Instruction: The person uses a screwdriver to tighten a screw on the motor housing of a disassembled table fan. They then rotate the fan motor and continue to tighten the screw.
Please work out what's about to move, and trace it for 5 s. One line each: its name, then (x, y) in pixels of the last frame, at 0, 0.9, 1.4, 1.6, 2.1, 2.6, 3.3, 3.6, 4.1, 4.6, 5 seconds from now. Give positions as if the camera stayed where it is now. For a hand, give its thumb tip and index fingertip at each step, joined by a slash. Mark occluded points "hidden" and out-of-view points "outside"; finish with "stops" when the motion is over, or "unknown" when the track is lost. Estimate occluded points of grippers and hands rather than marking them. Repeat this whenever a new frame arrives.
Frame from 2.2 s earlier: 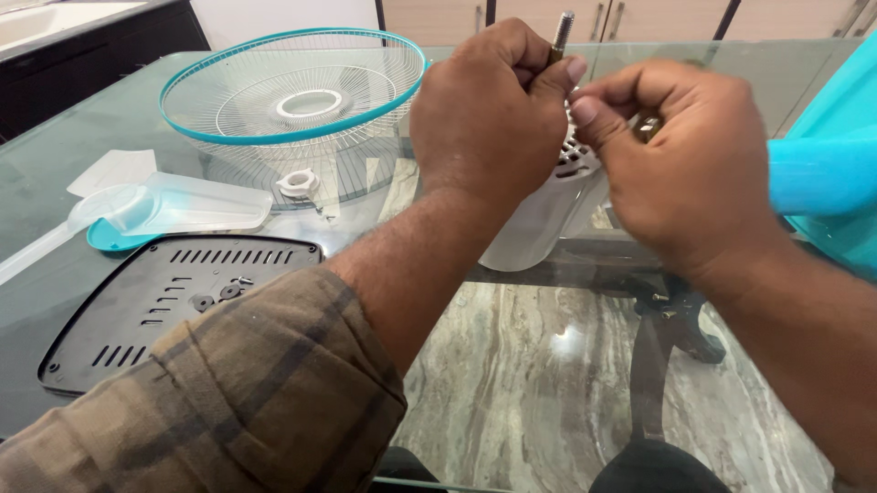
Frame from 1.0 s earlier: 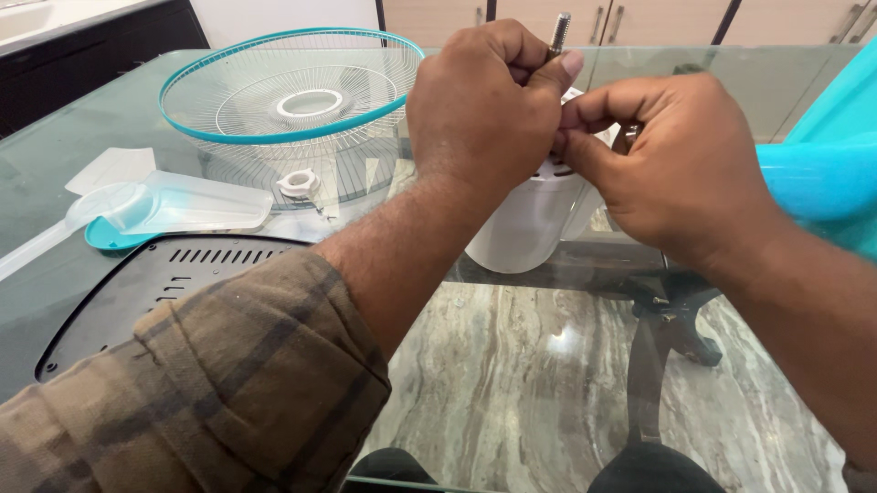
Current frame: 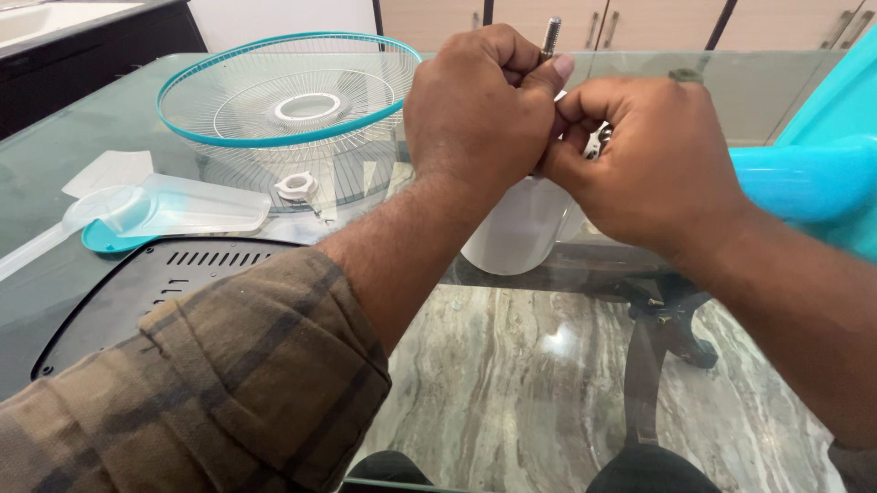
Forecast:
yellow screwdriver: (602, 141) (611, 142) (648, 200) (646, 195) (645, 188) (664, 201) (663, 207) (614, 131) (657, 195) (604, 40) (579, 42)
right hand: (531, 148)/(552, 134) (545, 163)/(553, 156) (547, 141)/(546, 137) (543, 147)/(553, 143) (542, 156)/(553, 165) (541, 157)/(535, 160) (549, 142)/(542, 144) (565, 150)/(545, 147) (614, 102)/(602, 81) outside outside

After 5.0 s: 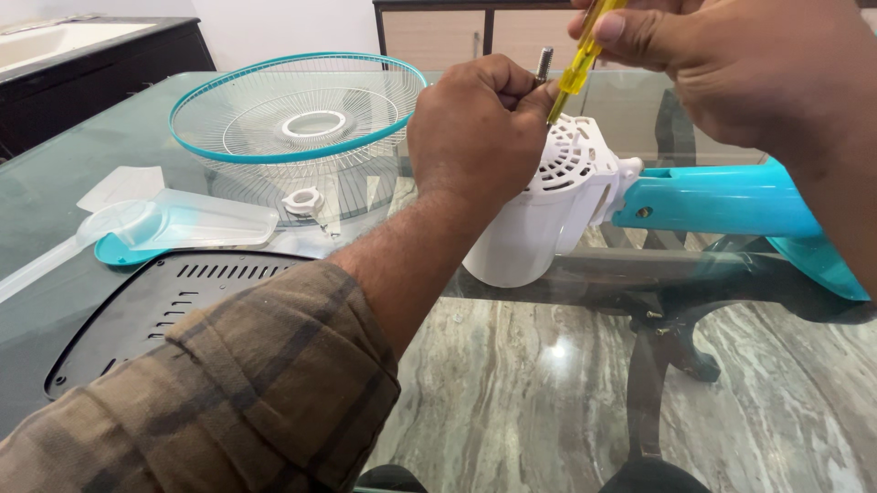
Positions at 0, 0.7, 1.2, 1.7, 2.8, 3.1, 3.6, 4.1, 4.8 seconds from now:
teal table fan body with white motor housing: (528, 219) (531, 217) (530, 212) (525, 209) stops
yellow screwdriver: (580, 68) (580, 52) (565, 54) (556, 49) (552, 70) (556, 71) (558, 70) (540, 62) (556, 78)
left hand: (554, 90)/(536, 101) (544, 98)/(530, 108) (538, 97)/(523, 104) (528, 102)/(519, 106) (520, 102)/(511, 108) (523, 101)/(509, 110) (523, 95)/(504, 107) (514, 98)/(505, 103) (527, 95)/(509, 105)
right hand: (605, 18)/(584, 15) (595, 28)/outside (592, 19)/outside (581, 19)/outside (559, 13)/outside (562, 18)/(581, 2) (571, 10)/outside (564, 21)/outside (575, 31)/(591, 12)

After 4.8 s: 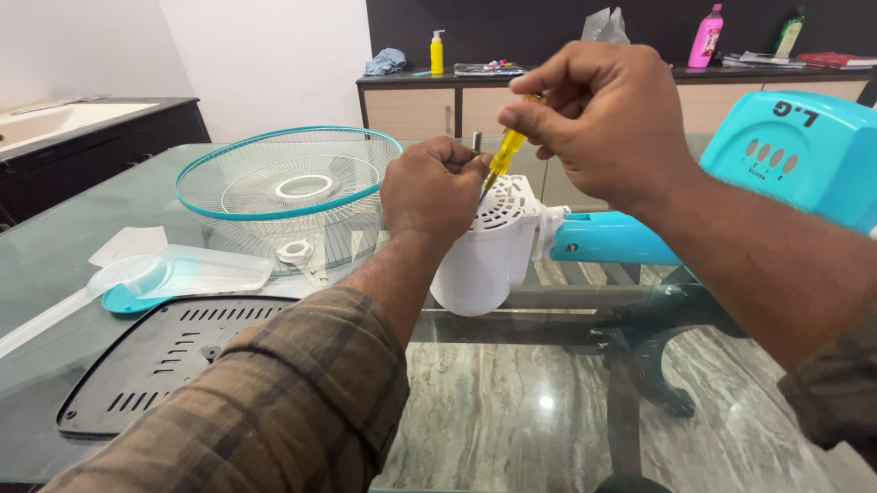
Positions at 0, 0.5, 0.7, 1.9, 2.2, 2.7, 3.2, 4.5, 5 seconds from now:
yellow screwdriver: (507, 148) (514, 153) (511, 150) (495, 140) stops
right hand: (517, 115)/(528, 101) (520, 135)/(527, 97) (504, 122)/(522, 89) (480, 108)/(498, 79) (493, 110)/(493, 84) (507, 108)/(499, 67) (497, 103)/(496, 80) (498, 96)/(492, 77) (490, 96)/(494, 82)

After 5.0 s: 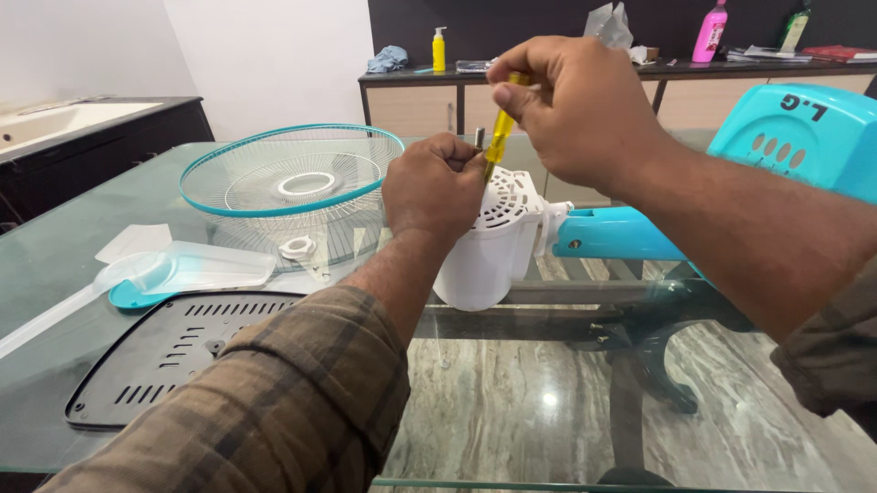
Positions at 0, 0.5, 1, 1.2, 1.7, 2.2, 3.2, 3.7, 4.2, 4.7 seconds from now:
yellow screwdriver: (502, 133) (513, 138) (505, 137) (512, 140) (506, 136) (499, 131) (531, 148) (516, 140) (519, 145) (530, 148)
right hand: (493, 93)/(497, 79) (504, 96)/(510, 79) (500, 103)/(513, 80) (499, 100)/(539, 87) (490, 111)/(518, 75) (501, 101)/(509, 58) (542, 122)/(552, 77) (508, 109)/(532, 80) (504, 121)/(536, 83) (535, 111)/(572, 94)

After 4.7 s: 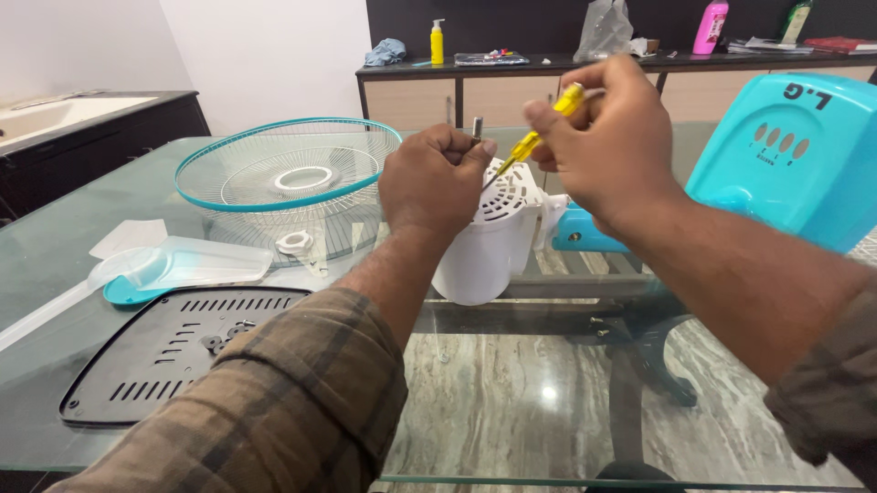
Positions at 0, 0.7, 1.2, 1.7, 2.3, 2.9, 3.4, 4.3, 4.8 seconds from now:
teal table fan body with white motor housing: (489, 241) (497, 243) (504, 229) (498, 220) (489, 218) (481, 226) (483, 234) stops
yellow screwdriver: (530, 142) (685, 285) (686, 273) (691, 266) (680, 292) (667, 309) (658, 303) (654, 296) (646, 254)
left hand: (491, 146)/(475, 154) (493, 163)/(418, 134) (494, 199)/(440, 184) (504, 217)/(449, 178) (507, 251)/(446, 197) (494, 286)/(427, 212) (484, 305)/(456, 304) (587, 323)/(583, 323) (462, 297)/(462, 299)
right hand: (535, 104)/(572, 86) (700, 200)/(694, 229) (703, 200)/(680, 217) (698, 194)/(662, 208) (682, 211)/(651, 238) (643, 257)/(643, 256) (646, 250)/(640, 251) (669, 240)/(659, 244) (684, 239)/(667, 244)

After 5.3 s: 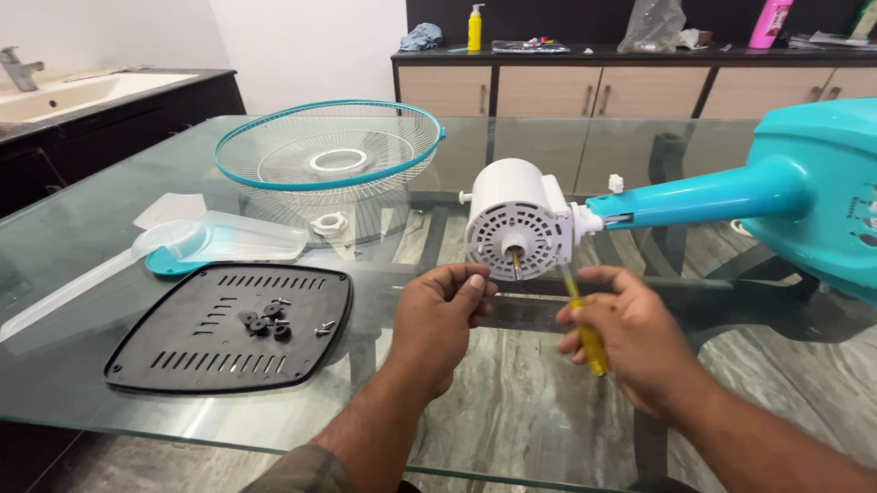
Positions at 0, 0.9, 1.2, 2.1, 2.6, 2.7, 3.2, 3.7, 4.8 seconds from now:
yellow screwdriver: (584, 325) (538, 328) (538, 328) (538, 330) (587, 311) (591, 311) (596, 302) (586, 254) (573, 245)
small metal screw: hidden (491, 281) (491, 282) (491, 284) (531, 307) (534, 316) (541, 305) (540, 250) (538, 251)
left hand: (480, 279)/(491, 274) (483, 280)/(491, 273) (486, 281)/(494, 270) (484, 281)/(491, 272) (523, 308)/(489, 269) (529, 312)/(493, 270) (535, 301)/(492, 259) (494, 279)/(461, 251) (496, 282)/(464, 255)
right hand: (578, 303)/(574, 276) (542, 338)/(522, 324) (540, 337)/(521, 325) (539, 345)/(525, 331) (544, 333)/(539, 307) (541, 323)/(537, 318) (547, 315)/(546, 315) (541, 252)/(546, 252) (540, 253)/(557, 248)

